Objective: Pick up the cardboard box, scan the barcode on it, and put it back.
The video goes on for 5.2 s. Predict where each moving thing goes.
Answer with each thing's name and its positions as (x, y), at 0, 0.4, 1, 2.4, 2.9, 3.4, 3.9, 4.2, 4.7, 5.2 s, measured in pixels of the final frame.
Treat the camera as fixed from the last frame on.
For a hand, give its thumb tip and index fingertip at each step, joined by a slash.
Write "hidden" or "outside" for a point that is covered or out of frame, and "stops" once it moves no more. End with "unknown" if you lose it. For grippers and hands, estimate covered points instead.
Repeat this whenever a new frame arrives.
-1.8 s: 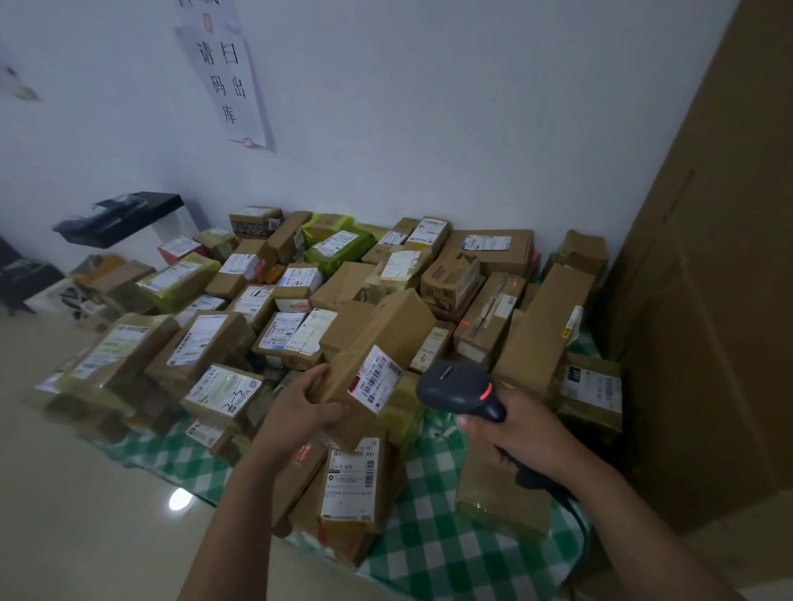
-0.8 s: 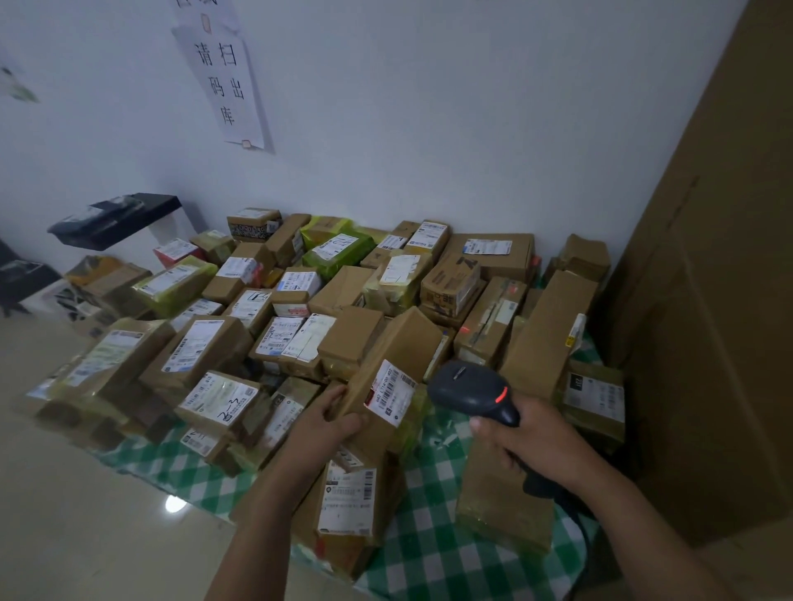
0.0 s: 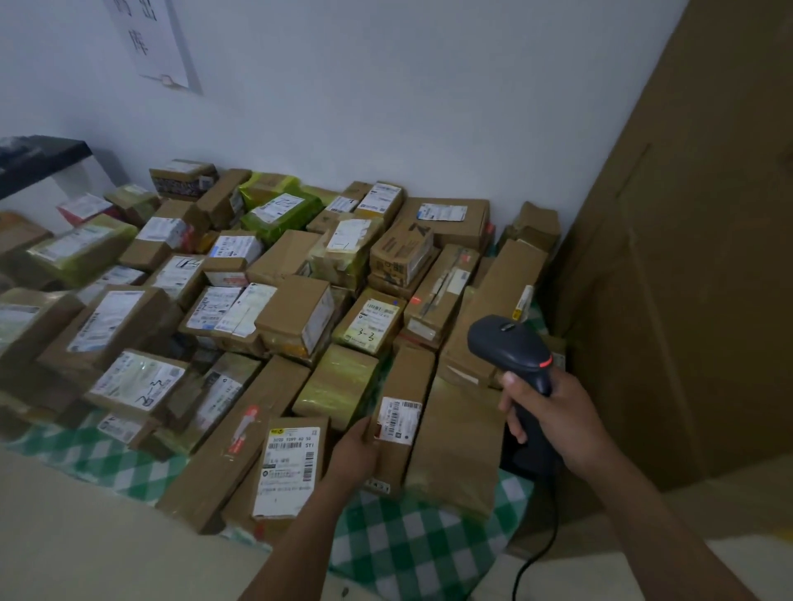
black barcode scanner: (514, 353) (550, 345) (563, 341) (349, 431) (320, 420) (284, 413) (304, 406) (321, 405) (429, 409) (372, 437)
narrow brown box with white label: (400, 418) (417, 389) (397, 423) hidden hidden hidden hidden hidden hidden hidden
long brown box with side label: (498, 301) (498, 301) (483, 306) (319, 464) stops
small box with amber tape and white label: (290, 472) (290, 472) (290, 472) (288, 456) (280, 403) (238, 371) (257, 367) (273, 363) (409, 396) (419, 403)
left hand: (373, 439)/(370, 416) (423, 385)/(412, 360) (470, 366)/(438, 322) (306, 476)/(254, 442) (243, 440)/(229, 389) (228, 410)/(193, 372) (247, 407)/(213, 367) (264, 403)/(234, 364) (375, 400)/(366, 393) (315, 430)/(316, 416)
right hand: (502, 375)/(505, 402) (535, 364)/(537, 395) (544, 357)/(549, 387) (329, 445)/(329, 473) (287, 432)/(306, 429) (247, 431)/(284, 463) (284, 421)/(297, 462) (301, 417)/(310, 463) (406, 420)/(399, 463) (353, 452)/(356, 479)

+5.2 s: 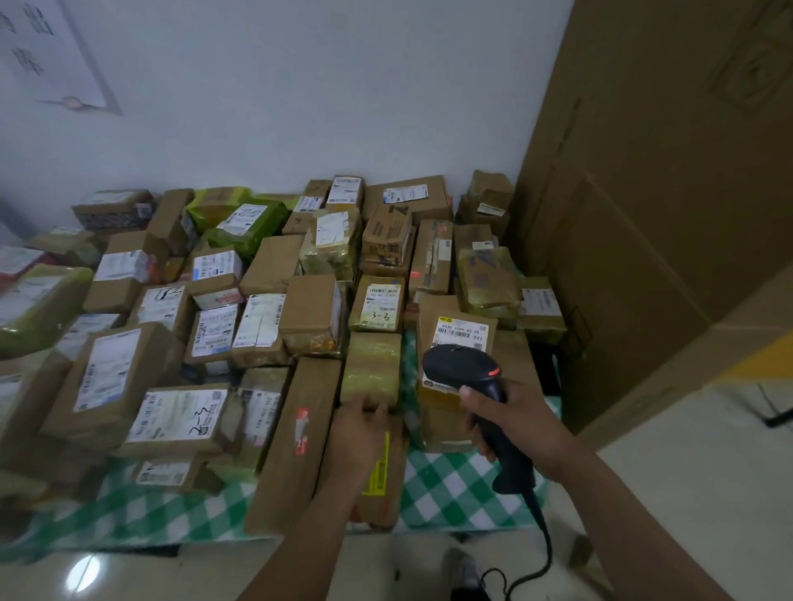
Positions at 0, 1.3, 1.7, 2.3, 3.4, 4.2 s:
black barcode scanner: (468, 373) (405, 482) (382, 472) (361, 480) (452, 453) (523, 372)
box with yellow label and red tape: (375, 471) (352, 459) (242, 468) (229, 467) (377, 473) (395, 488)
left hand: (383, 403)/(374, 394) (338, 487)/(317, 449) (215, 466)/(205, 431) (205, 466)/(194, 429) (358, 489)/(328, 472) (453, 370)/(446, 367)
right hand: (458, 390)/(466, 412) (396, 511)/(395, 497) (381, 506)/(388, 498) (362, 512)/(364, 497) (442, 484)/(458, 507) (506, 378)/(501, 381)

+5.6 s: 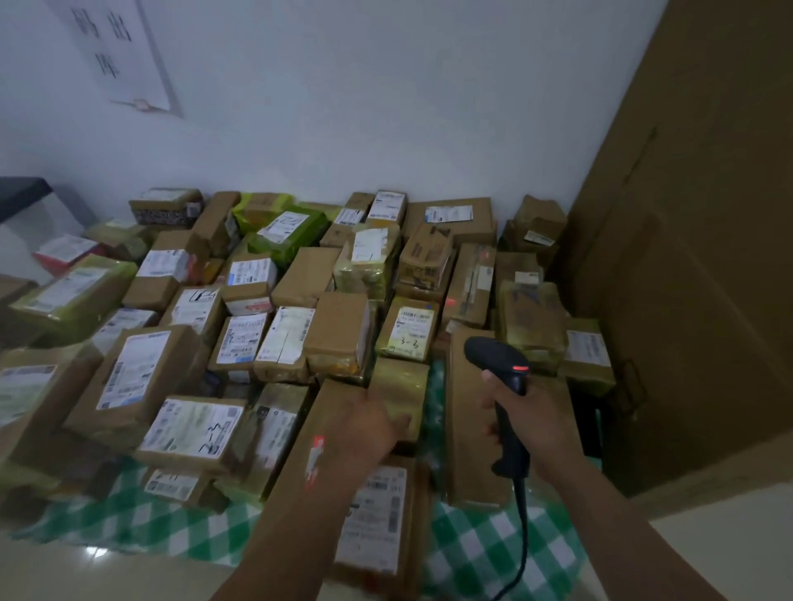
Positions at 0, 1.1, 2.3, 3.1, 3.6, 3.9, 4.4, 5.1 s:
black barcode scanner: (501, 363) (498, 303) (479, 322) (460, 319) (460, 333) (476, 354) (481, 349) (486, 350)
box wrapped in yellow tape: (398, 397) (444, 331) (361, 334) (388, 335) (412, 345) (404, 380) (411, 392) (417, 388)
left hand: (413, 413)/(392, 397) (425, 349)/(406, 320) (362, 370)/(317, 337) (382, 372)/(343, 341) (399, 367)/(377, 337) (419, 408)/(369, 366) (419, 410)/(378, 378) (434, 358)/(389, 327)
right hand: (483, 372)/(482, 404) (494, 303)/(468, 315) (473, 328)/(465, 348) (450, 333)/(437, 330) (448, 342)/(437, 348) (466, 356)/(453, 373) (471, 356)/(464, 363) (473, 354)/(471, 373)

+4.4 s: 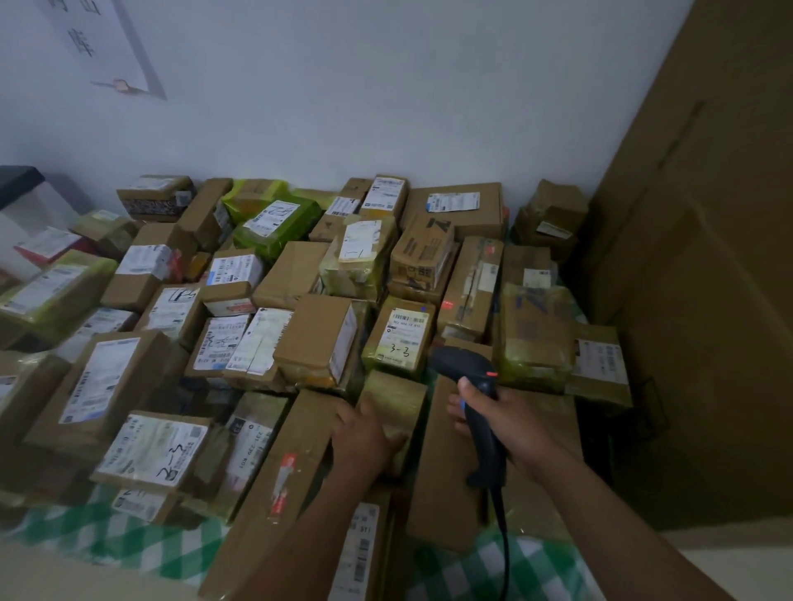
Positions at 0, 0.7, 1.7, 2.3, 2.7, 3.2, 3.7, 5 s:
black barcode scanner: (470, 373) (478, 370) (514, 333) (489, 342) (479, 345) (497, 328) (495, 323) (472, 362)
yellow-taped box marked 3-3: (400, 337) (414, 306) (454, 313) (346, 329) (332, 335) (380, 309) (407, 308) (400, 338)
left hand: (405, 428)/(363, 390) (426, 368)/(379, 331) (413, 339)/(384, 299) (366, 361)/(287, 332) (352, 366)/(274, 336) (377, 333)/(340, 312) (404, 333)/(382, 319) (406, 406)/(369, 362)
right hand: (455, 384)/(450, 387) (463, 375)/(460, 395) (508, 342)/(483, 337) (477, 357)/(474, 383) (467, 361)/(468, 383) (479, 339)/(477, 359) (479, 330)/(476, 353) (460, 375)/(462, 389)

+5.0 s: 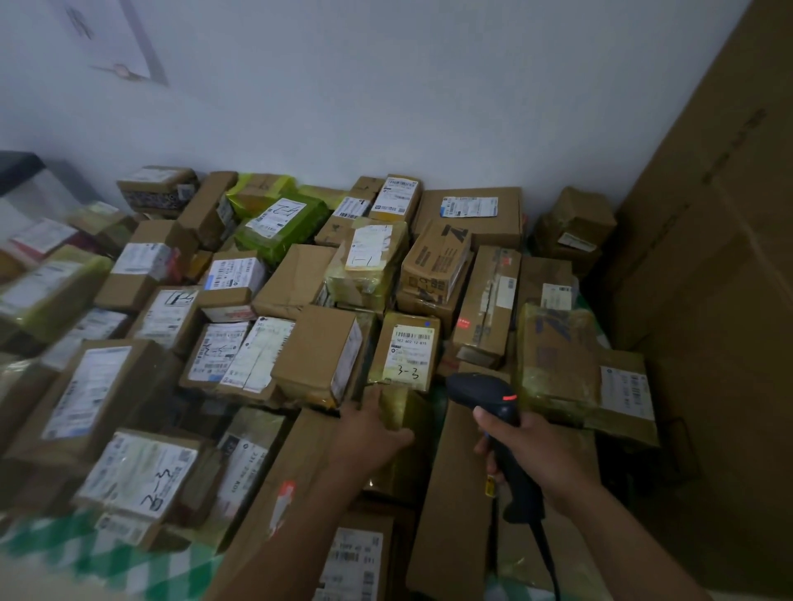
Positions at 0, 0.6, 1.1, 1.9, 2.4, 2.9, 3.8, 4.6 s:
black barcode scanner: (487, 397) (483, 409) (349, 487) (328, 560) outside outside outside (364, 486)
long brown box with red sticker: (283, 498) (283, 498) (274, 531) (245, 528) (184, 485) (165, 475) (275, 531) (308, 517)
left hand: (411, 432)/(374, 380) (396, 436)/(385, 402) (285, 489)/(286, 474) (221, 584)/(205, 504) (166, 575)/(137, 510) (160, 576)/(120, 523) outside/(225, 537) (291, 501)/(277, 455)
right hand: (473, 410)/(474, 425) (466, 425)/(471, 438) (328, 515)/(338, 540) (299, 581)/(303, 600) outside outside outside (343, 508)/(359, 537)

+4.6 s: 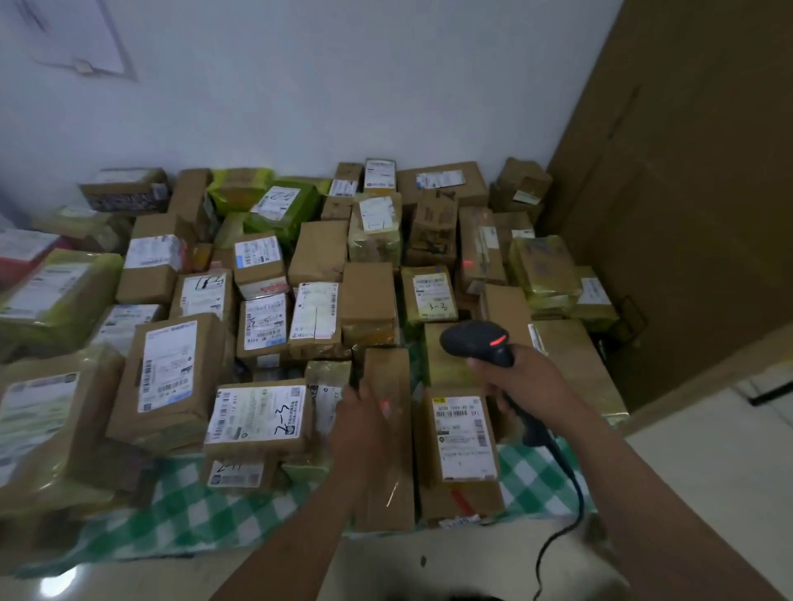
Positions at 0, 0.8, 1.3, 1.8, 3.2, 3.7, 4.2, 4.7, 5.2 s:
black barcode scanner: (480, 343) (447, 252) (436, 254) (423, 276) (485, 247) (457, 263) (462, 258) (472, 240) (479, 244)
long brown box with red sticker: (387, 436) (383, 405) stops
small brown box with white side label: (369, 301) (372, 287) (332, 267) (323, 273) (444, 285) stops
brown box wrapped in clear tape: hidden hidden (376, 307) (376, 307) (376, 307) (376, 298) (376, 288) (378, 258) (350, 261)
left hand: (392, 405)/(366, 378) (373, 291)/(330, 286) (335, 301)/(304, 286) (314, 294)/(290, 271) (458, 295)/(415, 266) (407, 317)/(360, 300) (398, 306)/(349, 291) (370, 285)/(333, 266) (357, 296)/(306, 267)
right hand: (469, 362)/(484, 378) (435, 265)/(435, 268) (427, 264)/(431, 282) (418, 299)/(429, 294) (472, 251)/(470, 275) (447, 271)/(449, 285) (452, 267)/(452, 277) (466, 248)/(459, 272) (475, 252)/(472, 286)

